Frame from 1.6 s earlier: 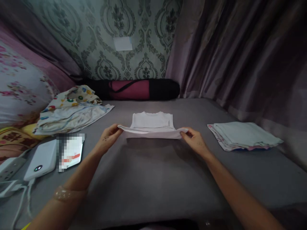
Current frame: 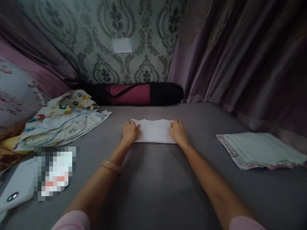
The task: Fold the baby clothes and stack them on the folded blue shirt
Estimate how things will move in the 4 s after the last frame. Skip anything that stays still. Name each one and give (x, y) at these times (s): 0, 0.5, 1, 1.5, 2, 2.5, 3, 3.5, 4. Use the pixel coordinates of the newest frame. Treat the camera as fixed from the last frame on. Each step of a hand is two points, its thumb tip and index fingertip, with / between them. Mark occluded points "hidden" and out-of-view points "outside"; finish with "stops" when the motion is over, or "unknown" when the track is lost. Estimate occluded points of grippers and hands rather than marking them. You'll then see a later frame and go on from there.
white baby shirt: (154, 131) (153, 131) (154, 138) (157, 147) (154, 147) stops
left hand: (139, 125)/(134, 125) (133, 132)/(130, 137) (132, 138)/(130, 143) (139, 142)/(137, 139) (153, 141)/(151, 133) (153, 142)/(149, 134) (149, 141)/(145, 133) (141, 140)/(139, 134) (134, 142)/(134, 135)
right hand: (172, 123)/(173, 123) (172, 132)/(174, 135) (175, 139)/(177, 143) (181, 141)/(180, 141) (155, 142)/(153, 134) (157, 141)/(155, 133) (161, 141)/(161, 133) (170, 139)/(170, 133) (167, 141)/(167, 131)

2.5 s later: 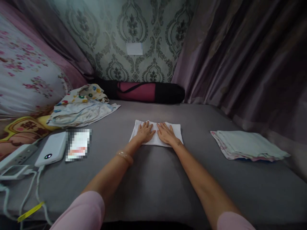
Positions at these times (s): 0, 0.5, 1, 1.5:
left hand: (155, 131)/(152, 125) (152, 130)/(148, 124) (145, 129)/(143, 125) (139, 129)/(139, 125)
right hand: (158, 130)/(158, 124) (162, 130)/(162, 125) (169, 130)/(170, 126) (167, 130)/(168, 123)

